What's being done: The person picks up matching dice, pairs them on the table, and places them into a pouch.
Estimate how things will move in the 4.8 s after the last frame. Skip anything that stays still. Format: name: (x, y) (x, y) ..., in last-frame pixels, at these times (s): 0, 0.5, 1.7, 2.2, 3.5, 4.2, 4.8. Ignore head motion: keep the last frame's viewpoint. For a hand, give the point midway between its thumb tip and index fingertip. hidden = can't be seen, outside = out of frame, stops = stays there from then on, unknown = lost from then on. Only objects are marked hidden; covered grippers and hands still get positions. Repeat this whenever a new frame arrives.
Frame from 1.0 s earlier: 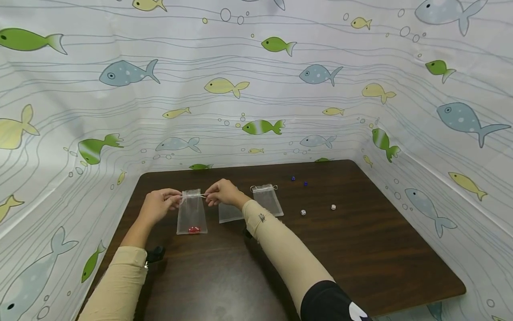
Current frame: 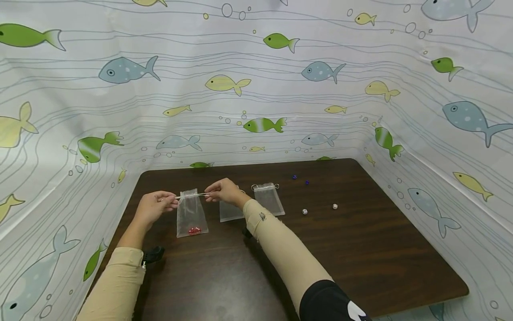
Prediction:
sheer white drawstring pouch: (230, 210) (230, 210) (230, 210) (233, 203) (231, 204) (229, 203) (227, 191)
left hand: (169, 198) (165, 198) (195, 186) (213, 203) (213, 199) (215, 203) (214, 192)
right hand: (201, 195) (203, 195) (235, 186) (236, 195) (235, 200) (232, 201) (230, 190)

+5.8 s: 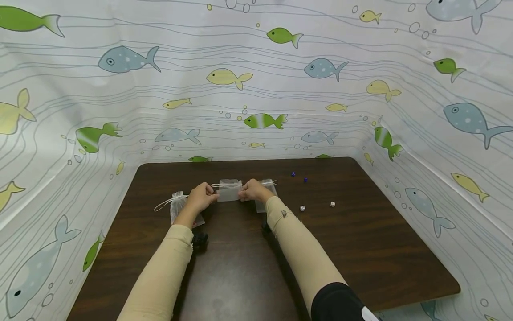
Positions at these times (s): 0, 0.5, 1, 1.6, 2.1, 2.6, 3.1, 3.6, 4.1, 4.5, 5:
left hand: (211, 194) (218, 186) (218, 191) (217, 192) (216, 191) (217, 191) (215, 193) stops
right hand: (234, 197) (232, 197) (231, 201) (235, 197) (249, 187) (274, 185) (293, 186) (300, 178) (301, 174) (300, 177) (300, 179)

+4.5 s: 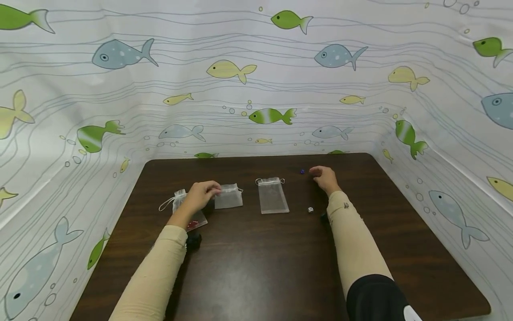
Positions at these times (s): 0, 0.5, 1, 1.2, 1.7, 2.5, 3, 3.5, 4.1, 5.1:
blue die: (314, 177) (313, 177) (305, 178) (301, 180) (293, 189) (292, 191) (296, 193) stops
right hand: (309, 176) (309, 178) (302, 179) (298, 180) (292, 188) (288, 191) (295, 173) (299, 168) (296, 170) (299, 174)

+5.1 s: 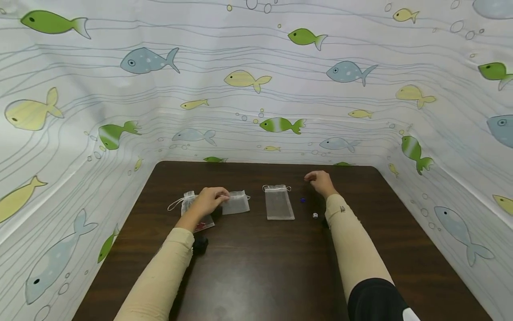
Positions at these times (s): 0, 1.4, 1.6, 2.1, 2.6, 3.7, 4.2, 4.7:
blue die: (308, 182) (307, 198) (306, 198) (305, 198) (305, 199) (304, 200) hidden hidden
right hand: (306, 182) (302, 198) (302, 198) (302, 198) (301, 198) (299, 199) (294, 197) (292, 199)

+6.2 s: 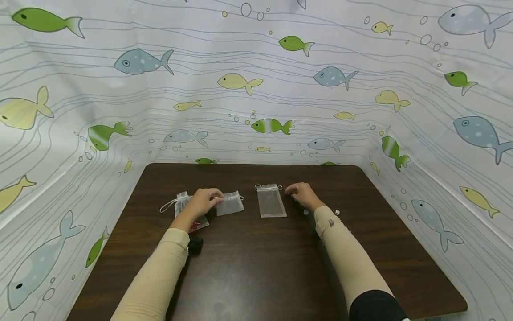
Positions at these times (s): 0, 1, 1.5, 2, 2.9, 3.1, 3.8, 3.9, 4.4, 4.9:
blue die: hidden (278, 183) (258, 181) (249, 181) (234, 186) (235, 211) stops
right hand: (285, 195) (273, 182) (254, 182) (245, 181) (229, 187) (230, 187) (259, 186) (262, 186) (280, 190) (286, 198)

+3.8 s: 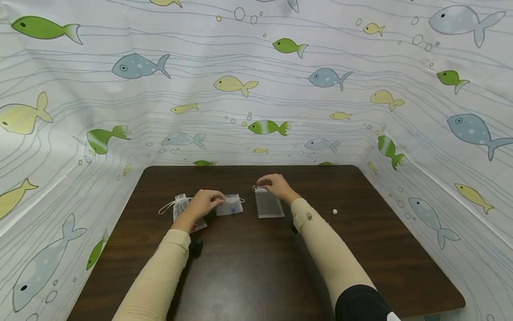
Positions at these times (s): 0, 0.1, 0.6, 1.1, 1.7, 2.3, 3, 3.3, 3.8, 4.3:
blue die: (292, 199) (292, 199) (292, 199) (292, 199) (291, 197) (291, 197) (281, 191) (276, 189) (264, 186) (252, 186)
right hand: (256, 186) (260, 186) (278, 191) (283, 198) (285, 199) (285, 198) (279, 192) (274, 190) (261, 188) (249, 188)

